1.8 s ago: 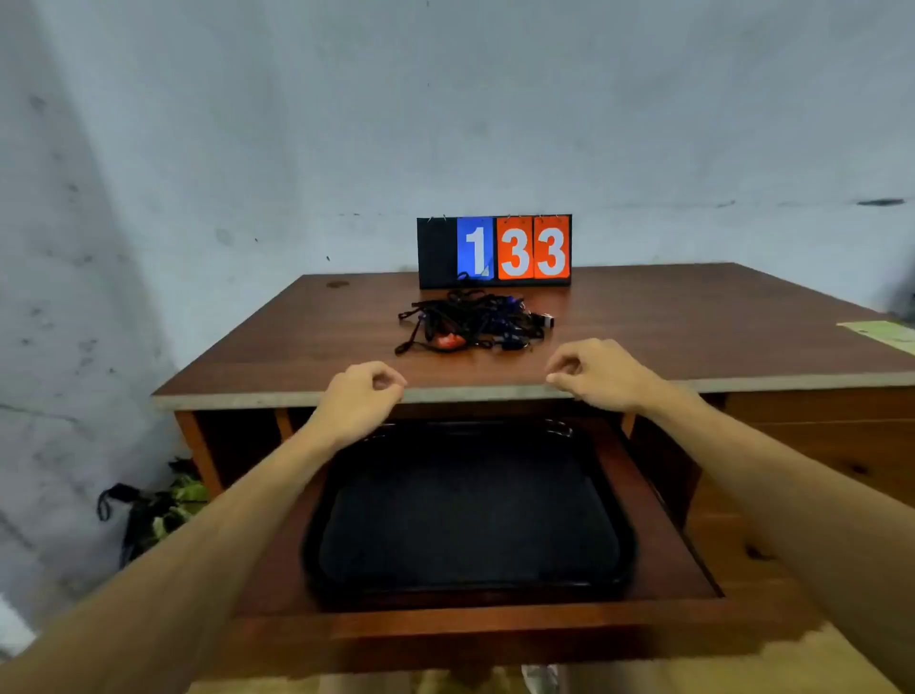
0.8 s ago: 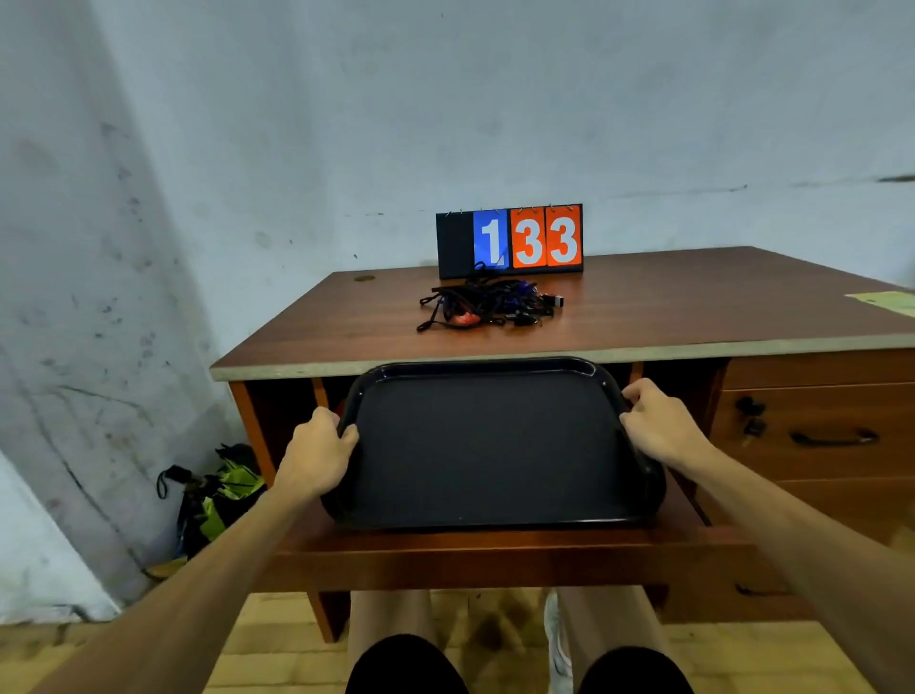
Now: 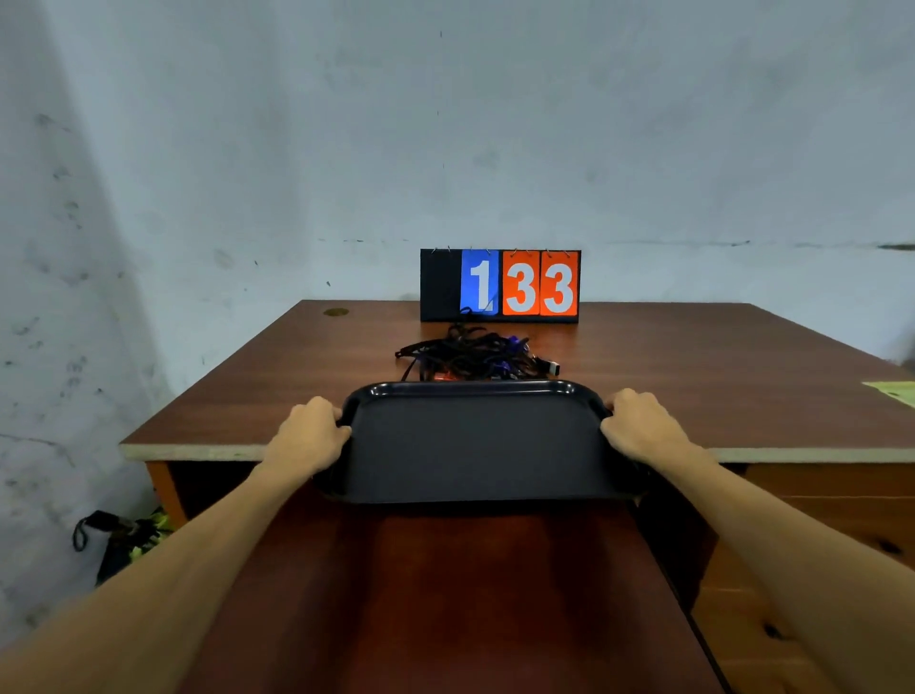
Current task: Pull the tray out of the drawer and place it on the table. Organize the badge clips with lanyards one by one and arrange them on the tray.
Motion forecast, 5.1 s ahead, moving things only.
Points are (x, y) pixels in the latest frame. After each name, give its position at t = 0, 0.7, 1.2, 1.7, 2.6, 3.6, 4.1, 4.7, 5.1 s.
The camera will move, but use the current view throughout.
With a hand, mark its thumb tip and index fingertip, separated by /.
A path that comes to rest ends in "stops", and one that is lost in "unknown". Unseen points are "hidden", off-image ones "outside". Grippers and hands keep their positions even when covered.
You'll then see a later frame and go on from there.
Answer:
black plastic tray: (473, 444) (475, 405) stops
red whistle-like clip: (445, 376) (445, 376) (445, 376) (445, 376) (447, 356) (412, 371) (398, 370) stops
black whistle-like clip: hidden hidden hidden hidden (495, 337) (460, 359) (420, 364) stops
left hand: (346, 425)/(343, 427) (366, 381)/(363, 374) (377, 373)/(366, 363) (449, 348)/(451, 342) (451, 345)/(459, 331) (420, 371)/(420, 352) (397, 364)/(407, 356) (402, 369)/(408, 351) (396, 351)/(396, 334)
right hand: (616, 419)/(610, 420) (588, 386)/(583, 374) (583, 381)/(584, 373) (501, 346)/(501, 337) (500, 331)/(500, 323) (449, 362)/(443, 355) (415, 365)/(411, 357) (413, 367)/(410, 352) (438, 342)/(433, 333)

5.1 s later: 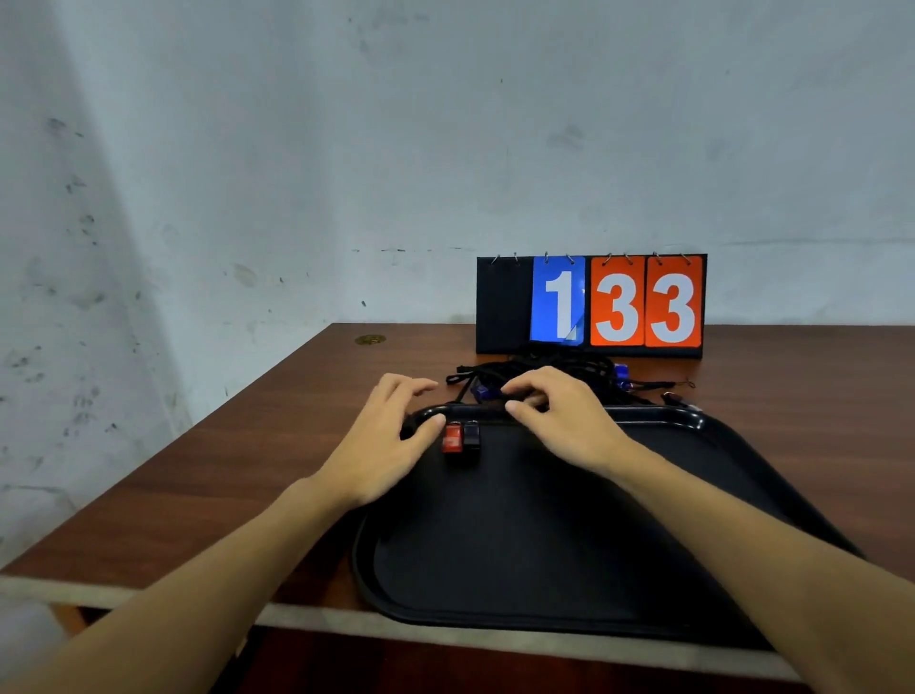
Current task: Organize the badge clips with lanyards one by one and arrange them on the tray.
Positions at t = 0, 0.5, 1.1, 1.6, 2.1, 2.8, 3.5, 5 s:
black whistle-like clip: (675, 399) (673, 395) (671, 389) (552, 425) (553, 429) (553, 427) (556, 420) (514, 436)
blue whistle-like clip: (483, 389) (483, 389) (483, 389) (483, 389) (482, 389) (481, 390) (517, 390) (493, 440)
left hand: (443, 414)/(443, 383) (527, 362)/(538, 372) (521, 361)/(538, 368) (484, 384)/(492, 387) (491, 384)/(490, 373) (479, 395)/(490, 365) (520, 388)/(520, 377) (463, 450)/(479, 418)
right hand: (508, 399)/(500, 382) (672, 384)/(677, 374) (668, 378)/(669, 375) (538, 416)/(536, 416) (536, 421)/(527, 413) (534, 424)/(532, 405) (543, 431)/(537, 408) (492, 449)/(490, 419)

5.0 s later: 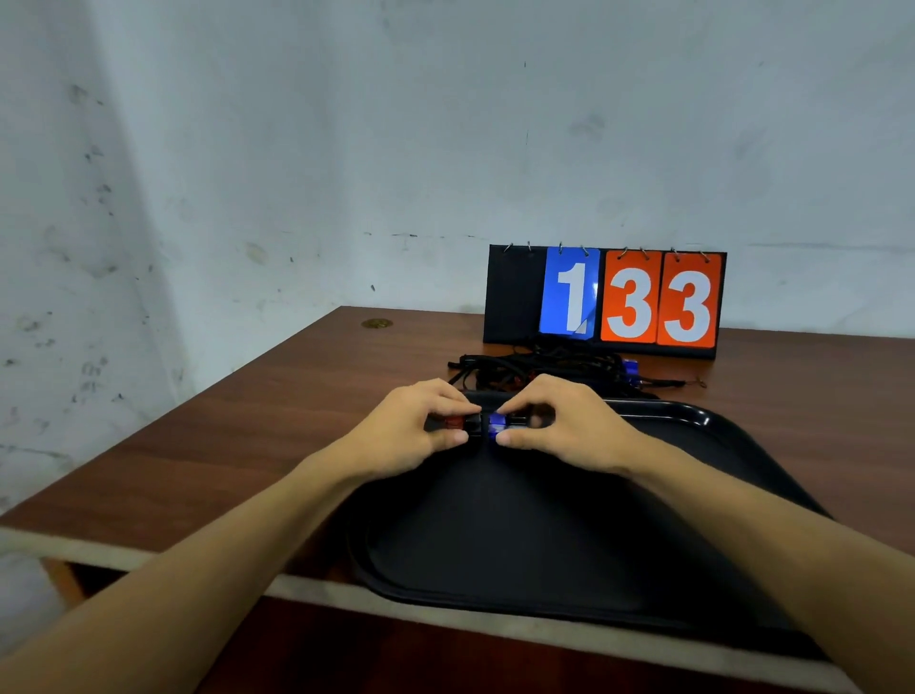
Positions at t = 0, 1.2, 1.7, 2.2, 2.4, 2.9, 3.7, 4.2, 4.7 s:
blue whistle-like clip: (631, 371) (631, 371) (631, 371) (639, 368) (642, 366) (569, 350) (607, 360) (609, 362) (615, 361)
red whistle-like clip: (547, 380) (547, 380) (547, 380) (547, 380) (547, 380) hidden hidden (566, 377) (558, 381)
left hand: (464, 434)/(482, 403) (490, 426)/(485, 377) (520, 336)/(531, 343) (535, 362)/(537, 361) (544, 366)/(540, 369) (553, 361)/(546, 366) (535, 386)/(554, 371) (564, 374)/(551, 372) (553, 389)/(553, 373)
right hand: (494, 433)/(494, 405) (567, 365)/(556, 367) (644, 347)/(639, 344) (613, 361)/(614, 362) (629, 355)/(631, 345) (563, 347)/(561, 334) (589, 373)/(583, 352) (586, 382)/(577, 359) (586, 381)/(581, 355)

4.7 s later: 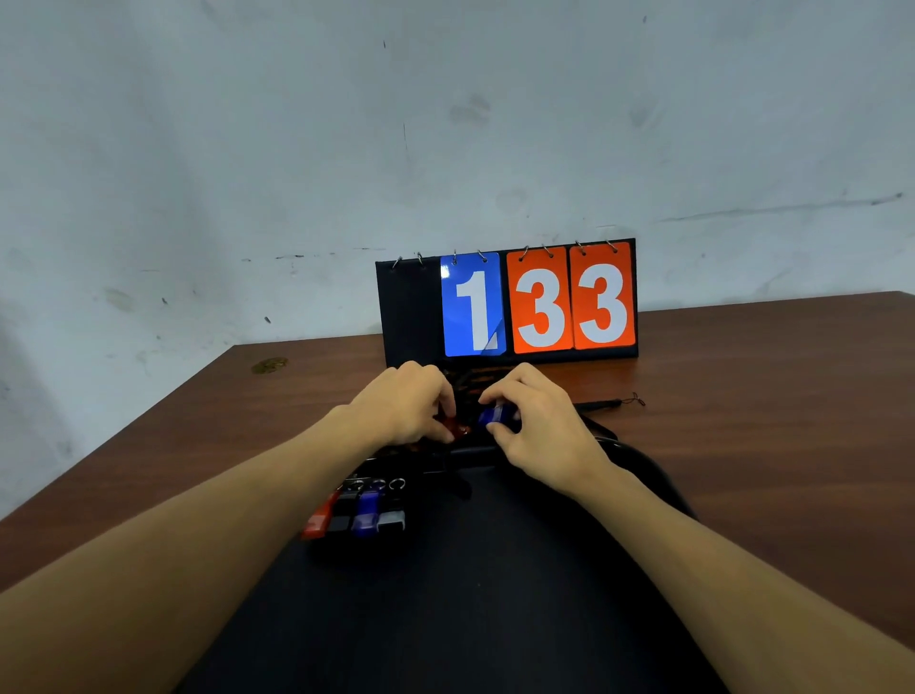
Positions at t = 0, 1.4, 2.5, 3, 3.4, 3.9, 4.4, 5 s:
blue whistle-like clip: (496, 415) (523, 541) (406, 693) (406, 693) (406, 693) (406, 693) (458, 659) (444, 543)
red whistle-like clip: (453, 426) (452, 495) (435, 513) (421, 506) stops
left hand: (452, 434)/(454, 411) (485, 475)/(474, 449) (404, 538)/(412, 473) (395, 534)/(407, 475) (417, 533)/(429, 471) (415, 527)/(428, 479) (413, 529)/(427, 481) (412, 529)/(424, 485)
right hand: (486, 421)/(477, 390) (543, 496)/(510, 470) (420, 549)/(420, 483) (421, 528)/(405, 472) (481, 463)/(441, 464) (462, 444)/(447, 464) (492, 550)/(481, 478) (480, 509)/(437, 457)

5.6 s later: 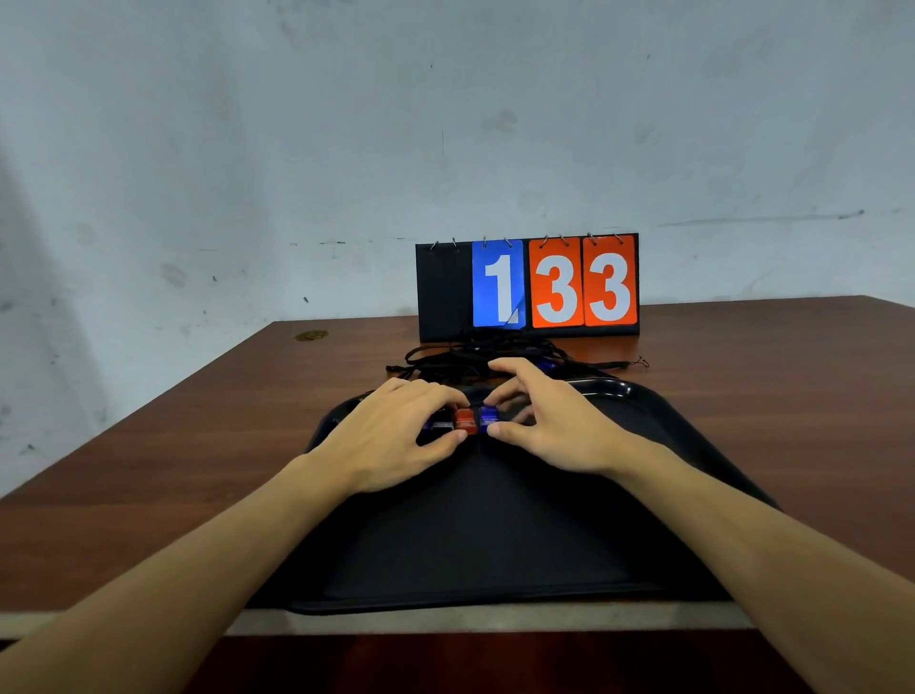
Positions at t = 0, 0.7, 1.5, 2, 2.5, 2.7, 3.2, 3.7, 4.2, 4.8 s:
blue whistle-like clip: (546, 366) (546, 366) (546, 366) (555, 358) (563, 350) (580, 343) (589, 360) (580, 370) (615, 342) (628, 316)
red whistle-like clip: hidden hidden hidden hidden hidden hidden (530, 362) (535, 366) (530, 361) (522, 335)
left hand: (467, 430)/(473, 398) (465, 421)/(467, 380) (492, 328)/(499, 341) (513, 347)/(519, 342) (517, 356)/(521, 344) (521, 345)/(523, 347) (533, 350)/(531, 347) (535, 360)/(538, 361) (533, 365)/(538, 353) (519, 326)/(523, 318)
right hand: (486, 425)/(482, 356) (487, 419)/(485, 357) (558, 345)/(551, 348) (546, 357)/(535, 362) (572, 341)/(564, 346) (592, 340)/(583, 339) (599, 352)/(589, 343) (587, 356)/(582, 356) (618, 331)/(616, 329) (632, 316)/(640, 304)

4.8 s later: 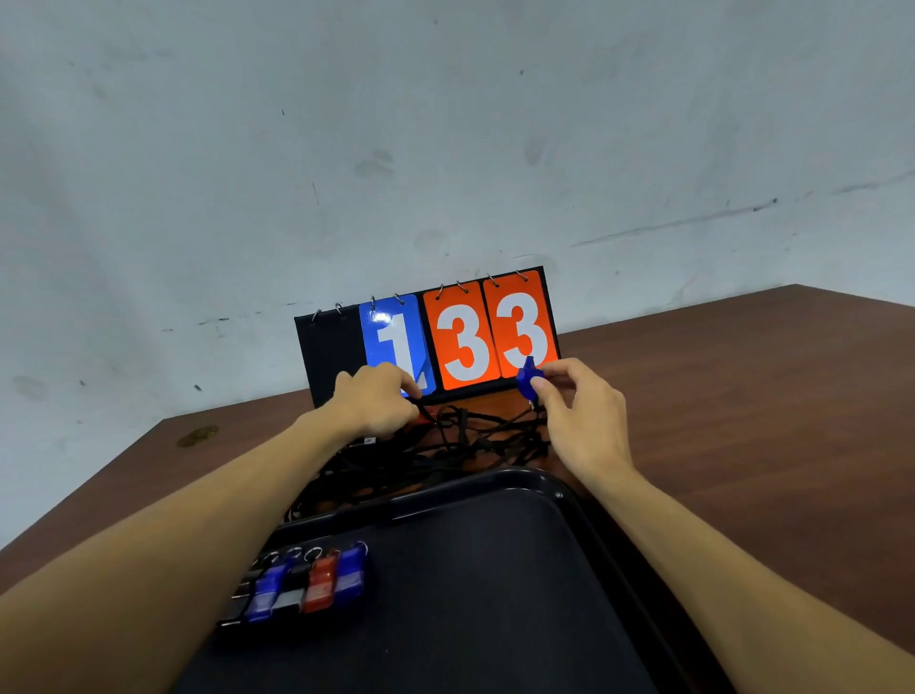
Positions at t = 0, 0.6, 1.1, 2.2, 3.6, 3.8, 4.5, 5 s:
blue whistle-like clip: (529, 381) (463, 421) (443, 531) (420, 545) (403, 557) stops
red whistle-like clip: (422, 411) (400, 415) (404, 530) (376, 553) (381, 564) stops
black lanyard cords: (446, 446) (446, 446) (446, 446) (446, 446) (446, 446) (446, 446) (411, 453) (411, 439)
left hand: (413, 405)/(421, 391) (411, 407)/(425, 382) (416, 533)/(421, 501) (391, 585)/(400, 504) (369, 538)/(379, 471) (334, 487)/(354, 464) (371, 439)/(382, 422) (346, 396)/(349, 400)
right hand: (533, 380)/(543, 361) (467, 415)/(458, 400) (439, 521)/(418, 517) (414, 554)/(407, 521) (418, 509)/(407, 496) (431, 482)/(418, 477) (436, 453)/(436, 445) (449, 344)/(446, 354)

